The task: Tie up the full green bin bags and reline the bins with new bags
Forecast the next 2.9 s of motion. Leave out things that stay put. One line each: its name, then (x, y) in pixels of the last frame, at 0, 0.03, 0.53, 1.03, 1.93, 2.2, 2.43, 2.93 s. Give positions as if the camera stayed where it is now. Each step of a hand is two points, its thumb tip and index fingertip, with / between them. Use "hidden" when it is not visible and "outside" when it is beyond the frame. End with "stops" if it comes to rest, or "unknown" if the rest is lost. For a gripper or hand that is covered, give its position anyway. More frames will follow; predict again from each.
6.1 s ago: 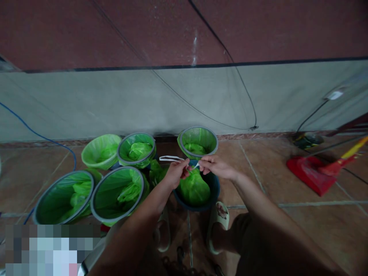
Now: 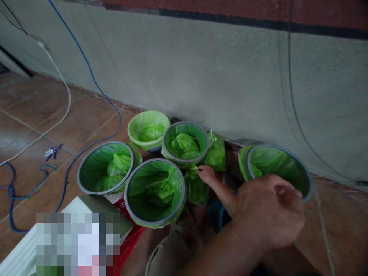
empty green bin bag: hidden hidden (216, 176) outside outside (347, 254) (357, 233) hidden

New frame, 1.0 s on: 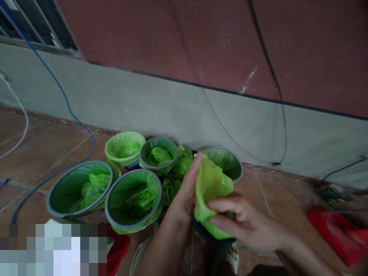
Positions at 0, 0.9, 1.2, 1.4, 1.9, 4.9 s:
empty green bin bag: (212, 192) (222, 207) (236, 188) (237, 177) outside outside
right hand: (211, 220)/(210, 225) (247, 190)/(239, 186) (291, 189)/(282, 181) (310, 193)/(299, 186) unknown

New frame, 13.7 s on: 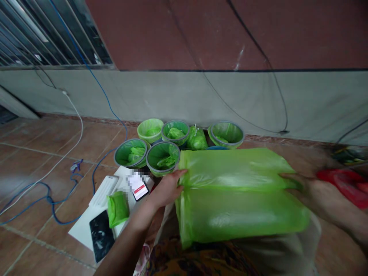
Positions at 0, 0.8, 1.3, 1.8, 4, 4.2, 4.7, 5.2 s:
empty green bin bag: (239, 195) (247, 198) (206, 181) (213, 162) (222, 164) (224, 165) (224, 163) (224, 162)
left hand: (181, 187)/(189, 171) (178, 178)/(181, 179) (174, 158)/(176, 156) (202, 146)/(204, 146) (208, 157)/(207, 148) (211, 156)/(211, 148) (217, 149)/(214, 151) (213, 146)/(210, 150)
right hand: (286, 187)/(278, 178) (303, 163)/(304, 166) (243, 180)/(238, 179) (231, 163)/(229, 158) (237, 160)/(231, 154) (228, 163)/(225, 163) (229, 149)/(226, 147) (233, 145)/(229, 146)

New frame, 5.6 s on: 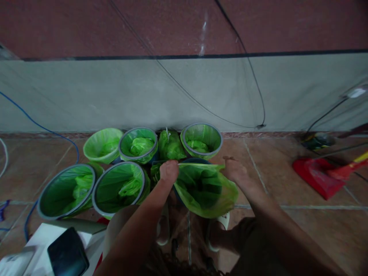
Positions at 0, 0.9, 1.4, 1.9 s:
empty green bin bag: (204, 188) (203, 184) (207, 195) (207, 194)
left hand: (178, 165)/(177, 168) (169, 165)/(169, 166) (184, 167)/(184, 168) (183, 165)/(185, 167)
right hand: (223, 169)/(222, 161) (232, 168)/(232, 167) (197, 170)/(195, 166) (197, 169)/(194, 158)

